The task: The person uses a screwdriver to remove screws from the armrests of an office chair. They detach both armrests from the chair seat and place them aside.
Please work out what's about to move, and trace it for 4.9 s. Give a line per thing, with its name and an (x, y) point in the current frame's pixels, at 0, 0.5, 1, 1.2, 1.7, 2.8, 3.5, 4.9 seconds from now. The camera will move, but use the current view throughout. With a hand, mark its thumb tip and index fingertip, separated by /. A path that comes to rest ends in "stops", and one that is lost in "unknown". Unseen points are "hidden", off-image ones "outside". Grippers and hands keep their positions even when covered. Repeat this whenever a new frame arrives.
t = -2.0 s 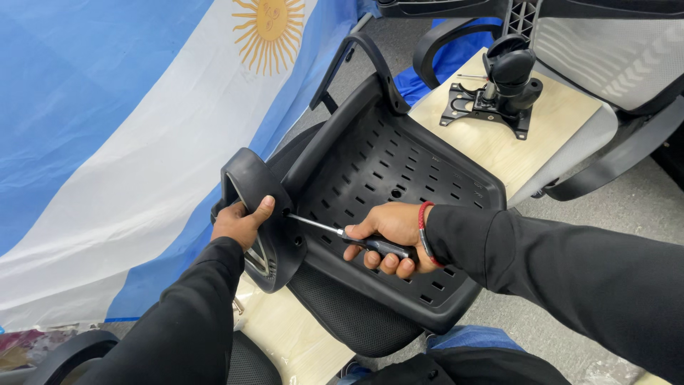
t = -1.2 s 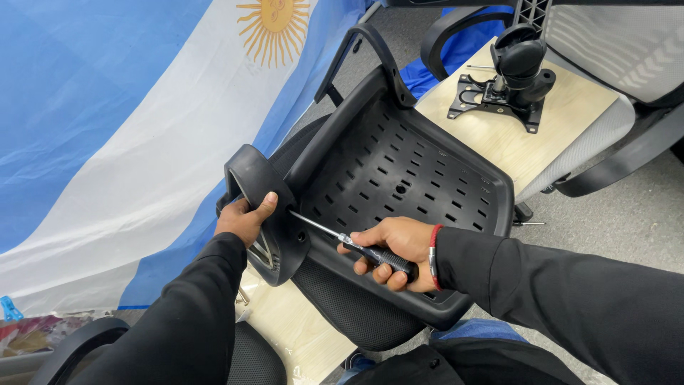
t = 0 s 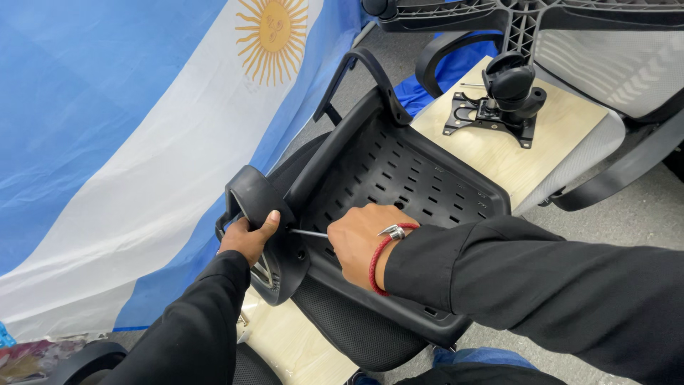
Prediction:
black-handled screwdriver: (325, 235) (345, 249) (341, 247) (348, 244) (346, 254) (348, 240) (333, 230) (357, 245)
left hand: (279, 211)/(260, 222) (289, 221)/(256, 218) (286, 229)/(252, 221) stops
right hand: (354, 254)/(364, 252) (352, 235)/(345, 259) (353, 265)/(364, 263) (355, 259)/(374, 260) (351, 257)/(352, 272) (352, 258)/(379, 256) (361, 245)/(365, 241) (362, 238)/(367, 257)

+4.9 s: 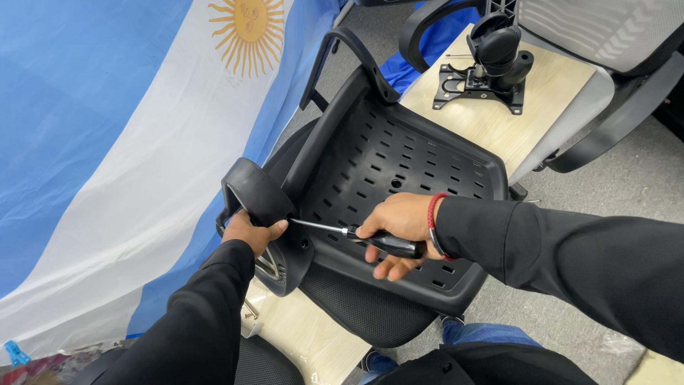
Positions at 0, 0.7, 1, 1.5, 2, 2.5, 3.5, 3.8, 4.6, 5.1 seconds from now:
black-handled screwdriver: (356, 233) (347, 231) (344, 231) (349, 228) (345, 221) (354, 233) (352, 248) (348, 232) (355, 227) (350, 236)
right hand: (361, 225)/(367, 244) (354, 239)/(361, 255) (349, 240)/(363, 258) (361, 218)/(361, 242) (353, 235)/(375, 231) (354, 223)/(354, 250) (363, 240)/(354, 262) (363, 251)/(370, 250) (362, 232)/(376, 243) (360, 243)/(362, 254)

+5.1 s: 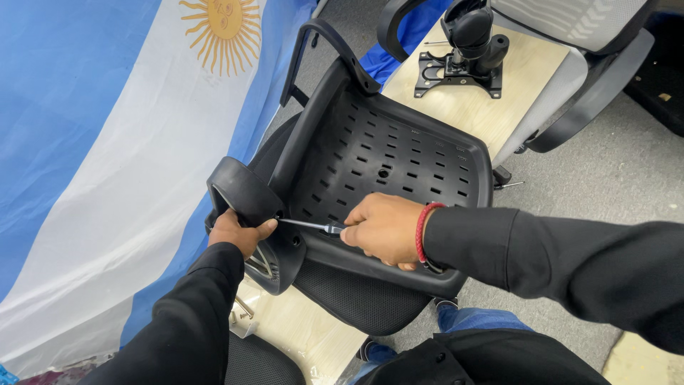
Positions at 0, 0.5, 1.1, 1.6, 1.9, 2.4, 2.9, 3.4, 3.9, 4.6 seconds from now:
black-handled screwdriver: (336, 230) (330, 233) (327, 220) (333, 227) (345, 233) (338, 221) (340, 235) (348, 218) (365, 221) (351, 223)
left hand: (275, 223)/(245, 217) (275, 222)/(247, 213) (275, 224)/(246, 215) (276, 222)/(250, 214) (277, 224)/(253, 214) (277, 224)/(251, 216) (279, 223)/(252, 215) (280, 217)/(258, 212) (275, 207)/(254, 212) (268, 207)/(257, 215)
right hand: (345, 236)/(349, 247) (336, 238)/(345, 248) (333, 221)/(350, 241) (325, 242)/(336, 219) (353, 223)/(352, 246) (335, 240)/(355, 224) (344, 233)/(348, 247) (347, 238)/(353, 221) (383, 235)/(370, 217) (373, 239)/(366, 217)

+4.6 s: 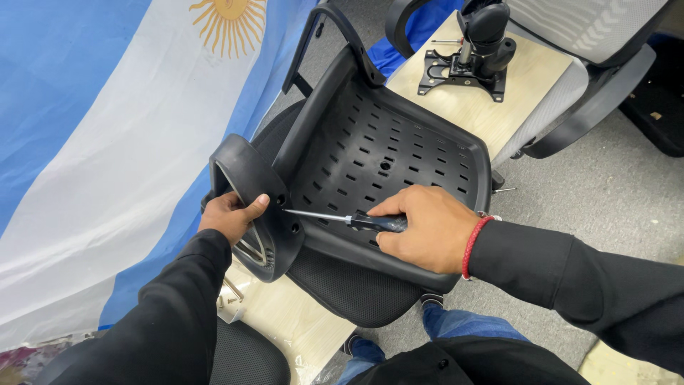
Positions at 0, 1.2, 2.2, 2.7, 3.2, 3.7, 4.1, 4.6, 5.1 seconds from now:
black-handled screwdriver: (356, 220) (344, 208) (341, 211) (344, 216) (322, 213) (343, 217) (347, 195) (316, 210) (353, 212)
left hand: (267, 197)/(253, 204) (266, 196)/(252, 201) (267, 200)/(252, 204) (269, 200)/(254, 204) (270, 200)/(251, 202) (285, 201)/(246, 197) (284, 207)/(244, 203) (285, 203)/(251, 199) (280, 211)/(247, 196)
right hand: (379, 239)/(371, 216) (362, 228)/(350, 198) (351, 217)/(359, 220) (355, 214)/(345, 214) (356, 233)/(356, 223) (357, 201)/(359, 220) (344, 199)/(341, 190) (327, 215)/(317, 204) (364, 203)/(364, 224)

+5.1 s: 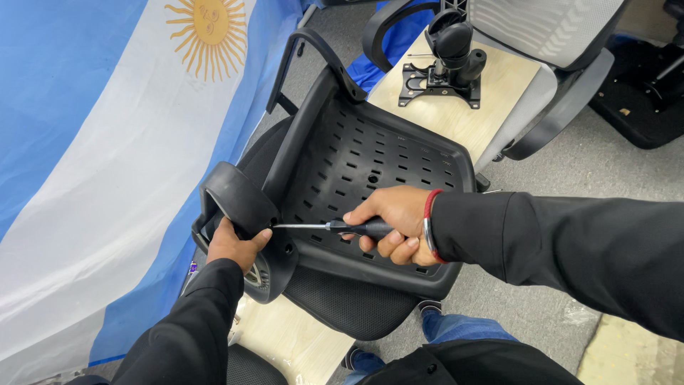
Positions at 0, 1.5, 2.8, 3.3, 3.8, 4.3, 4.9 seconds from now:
black-handled screwdriver: (339, 227) (331, 245) (329, 234) (318, 233) (334, 243) stops
right hand: (349, 217)/(351, 238) (326, 253)/(343, 255) (331, 224)/(331, 241) (356, 251)/(340, 228) (344, 235)/(349, 250) (339, 234)/(347, 248) (344, 244)/(341, 245)

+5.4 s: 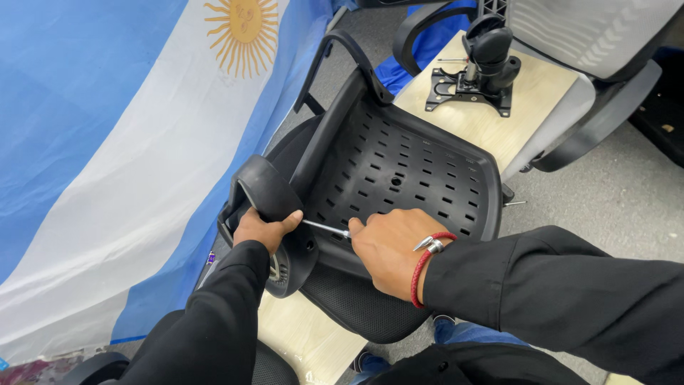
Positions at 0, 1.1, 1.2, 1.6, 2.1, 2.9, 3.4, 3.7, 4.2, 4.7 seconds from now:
black-handled screwdriver: (346, 233) (365, 227) (364, 233) (357, 242) (350, 227) (352, 234) (364, 244) (341, 233) (357, 241) (336, 228)
left hand: (299, 219)/(266, 213) (291, 230)/(263, 213) stops
right hand: (385, 260)/(367, 232) (361, 242)/(355, 209) (379, 242)/(377, 241) (365, 244)/(361, 249) (357, 231)/(368, 243) (369, 262)/(366, 229) (373, 232)/(369, 263) (370, 255)/(378, 244) (363, 232)/(364, 245) (370, 251)/(379, 250)

